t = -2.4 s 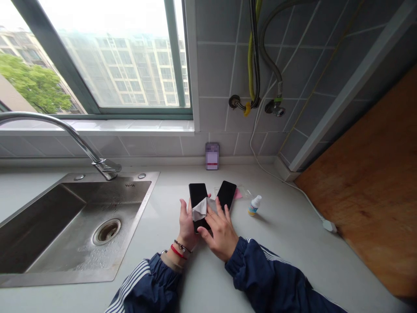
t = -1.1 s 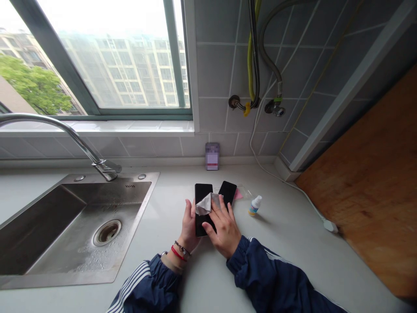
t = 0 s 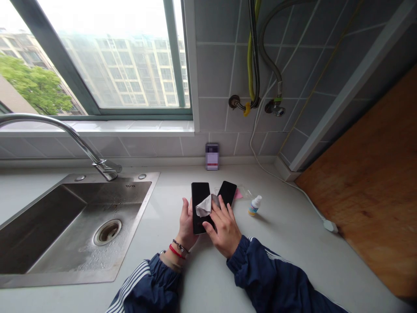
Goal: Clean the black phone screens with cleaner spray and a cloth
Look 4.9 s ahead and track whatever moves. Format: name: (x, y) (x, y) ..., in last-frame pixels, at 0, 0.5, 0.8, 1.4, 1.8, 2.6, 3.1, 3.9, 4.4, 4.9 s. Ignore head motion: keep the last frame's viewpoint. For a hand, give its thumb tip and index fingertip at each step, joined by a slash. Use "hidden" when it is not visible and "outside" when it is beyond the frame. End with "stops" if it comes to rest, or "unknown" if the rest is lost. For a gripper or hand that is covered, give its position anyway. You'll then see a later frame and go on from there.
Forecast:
black smartphone: (201, 208) (212, 223) (212, 227) (202, 204) (194, 202) (203, 205) (208, 217) (198, 204) (191, 203) (197, 206)
gray cleaning cloth: (207, 205) (218, 194) (217, 194) (199, 210) (195, 216) (198, 213) (210, 200) (202, 212) (206, 242) (220, 252)
left hand: (187, 197)/(204, 190) (205, 205)/(220, 204) (210, 210)/(218, 204) (186, 197)/(208, 195) (176, 196)/(196, 188) (186, 199)/(210, 195) (194, 201)/(213, 198) (191, 197)/(205, 193) (181, 197)/(192, 188) (187, 197)/(203, 192)
right hand: (205, 223)/(204, 206) (215, 211)/(219, 191) (215, 212)/(218, 191) (198, 237)/(194, 215) (197, 242)/(191, 222) (197, 241)/(193, 214) (204, 223)/(205, 199) (195, 241)/(194, 220) (205, 242)/(209, 244) (207, 216)/(211, 230)

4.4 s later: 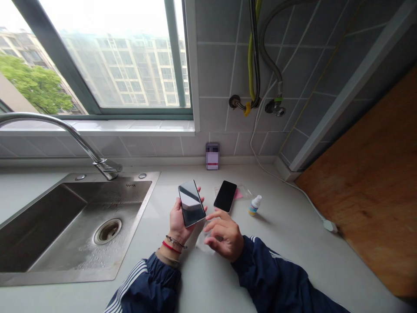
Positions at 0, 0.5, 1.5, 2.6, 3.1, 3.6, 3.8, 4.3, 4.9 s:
black smartphone: (192, 203) (198, 206) (235, 190) (236, 188) (228, 193) stops
black smartphone: (225, 197) (225, 197) (222, 193) (216, 197) (205, 195) (204, 196) (206, 197) (205, 197) (197, 197)
gray cleaning cloth: (207, 241) (220, 250) stops
left hand: (182, 196)/(192, 188) (188, 197)/(203, 192) (225, 197)/(213, 185) (214, 194)/(209, 197) (204, 196)/(205, 189) (193, 189)/(205, 186) stops
right hand: (206, 241)/(209, 243) (207, 215)/(212, 229) (239, 199)/(232, 208) (239, 196)/(234, 206) (228, 198)/(230, 207) (226, 205)/(228, 205) (224, 208)/(235, 201) (256, 213)/(262, 210) (247, 205)/(251, 201)

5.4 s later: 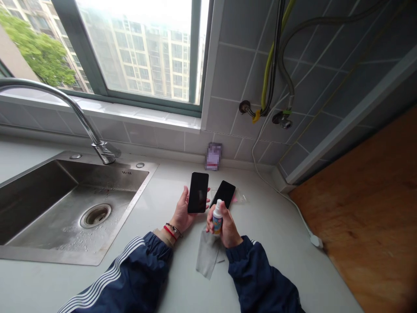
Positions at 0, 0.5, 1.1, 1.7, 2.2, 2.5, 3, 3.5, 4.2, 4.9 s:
black smartphone: (198, 193) (205, 198) (208, 201) (205, 198) (201, 196) (200, 197) (199, 195) (198, 195) (199, 195) (203, 198)
gray cleaning cloth: (208, 252) (208, 252) (208, 252) (208, 252) (208, 252) (208, 252) (208, 252) (207, 252) (207, 249) (201, 195)
small spray bottle: (218, 218) (223, 225) (223, 224) (225, 224) (249, 217) (247, 217) (250, 214) stops
left hand: (188, 187)/(204, 185) (198, 191)/(212, 193) (202, 193)/(215, 196) (199, 191)/(212, 193) (192, 188)/(207, 188) (188, 187)/(205, 187) (185, 186)/(204, 186) (185, 186)/(205, 186) (186, 186)/(205, 186) (190, 188)/(206, 186)
right hand: (222, 202)/(211, 218) (228, 204)/(216, 225) (224, 205)/(218, 227) (231, 204)/(220, 223) (260, 199)/(248, 207) (257, 200)/(250, 202) (201, 237)/(204, 231) (206, 238)/(208, 238) (207, 227)/(209, 230) (199, 207)/(201, 189)

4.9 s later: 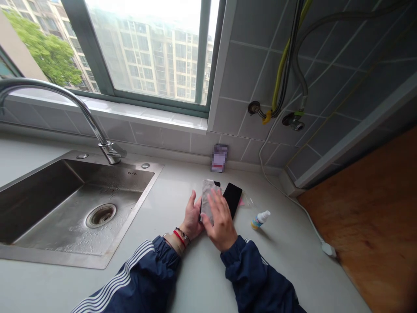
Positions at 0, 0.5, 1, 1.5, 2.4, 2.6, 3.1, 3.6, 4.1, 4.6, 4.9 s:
black smartphone: (210, 202) (214, 206) (213, 203) (200, 196) (211, 202) (212, 203) (213, 206) (212, 201) (214, 211) (213, 205) (216, 214)
gray cleaning cloth: (209, 199) (214, 199) (211, 202) (197, 213) (209, 217) (209, 219) (213, 211) (211, 207) (221, 201) (211, 209) (225, 201)
left hand: (196, 192)/(213, 189) (202, 194)/(216, 191) (199, 193)/(217, 192) (184, 189)/(206, 189) (200, 191)/(218, 193) (201, 192)/(219, 194) (208, 197)/(221, 204) (202, 194)/(216, 197) (207, 196)/(223, 201) (203, 193)/(218, 197) (209, 199)/(224, 205)
right hand: (206, 211)/(208, 192) (203, 219)/(209, 197) (200, 223)/(205, 198) (195, 238)/(190, 215) (209, 214)/(207, 214) (212, 212)/(210, 213) (223, 204)/(225, 203) (208, 214)/(212, 217) (226, 203)/(226, 207) (213, 214)/(212, 218) (227, 203)/(225, 202)

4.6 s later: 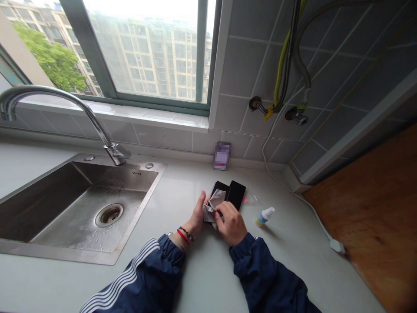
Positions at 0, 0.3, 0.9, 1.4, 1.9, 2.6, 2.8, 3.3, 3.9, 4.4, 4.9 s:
black smartphone: (217, 202) (220, 211) (221, 207) (219, 202) (221, 219) (220, 217) (221, 218) (215, 200) (216, 205) (214, 204) (218, 214)
gray cleaning cloth: (214, 206) (228, 198) (218, 207) (212, 208) (226, 201) (224, 205) (226, 201) (214, 209) (221, 203) (219, 195) (221, 194)
left hand: (206, 190)/(222, 194) (213, 196)/(228, 202) (211, 194)/(227, 197) (206, 191)/(226, 196) (215, 199)/(232, 208) (213, 198)/(229, 201) (216, 202)/(231, 204) (200, 189)/(221, 190) (202, 189)/(221, 190) (204, 189)/(220, 188) (211, 197)/(220, 194)
right hand: (217, 210)/(216, 215) (231, 200)/(228, 199) (220, 209)/(215, 210) (211, 218)/(209, 220) (229, 201)/(227, 202) (223, 205)/(220, 207) (227, 202)/(226, 203) (210, 220)/(209, 222) (227, 202)/(223, 198) (213, 210)/(221, 190) (212, 212)/(222, 190)

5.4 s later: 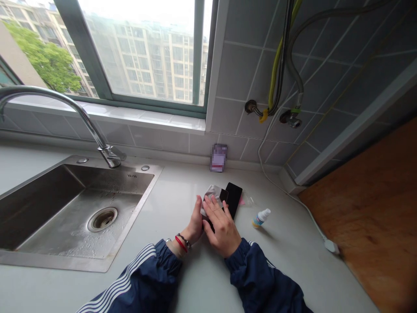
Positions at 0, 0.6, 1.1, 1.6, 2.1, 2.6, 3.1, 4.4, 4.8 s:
black smartphone: (212, 211) (210, 206) (216, 214) (215, 213) (208, 200) (198, 196) (198, 195) (216, 214) (216, 217)
gray cleaning cloth: (210, 198) (215, 197) (219, 194) (219, 193) (205, 201) (199, 209) (200, 208) (220, 193) (224, 192)
left hand: (200, 196)/(215, 193) (194, 191)/(216, 190) (210, 199)/(222, 194) (211, 200)/(221, 195) (191, 191)/(211, 190) (177, 188)/(199, 182) (176, 189)/(201, 183) (210, 202)/(222, 194) (213, 205)/(224, 193)
right hand: (207, 221)/(202, 201) (213, 212)/(214, 194) (213, 211)/(221, 191) (211, 217)/(213, 195) (203, 228)/(195, 207) (200, 231)/(191, 217) (199, 232)/(193, 212) (211, 217)/(220, 194) (217, 210)/(229, 191)

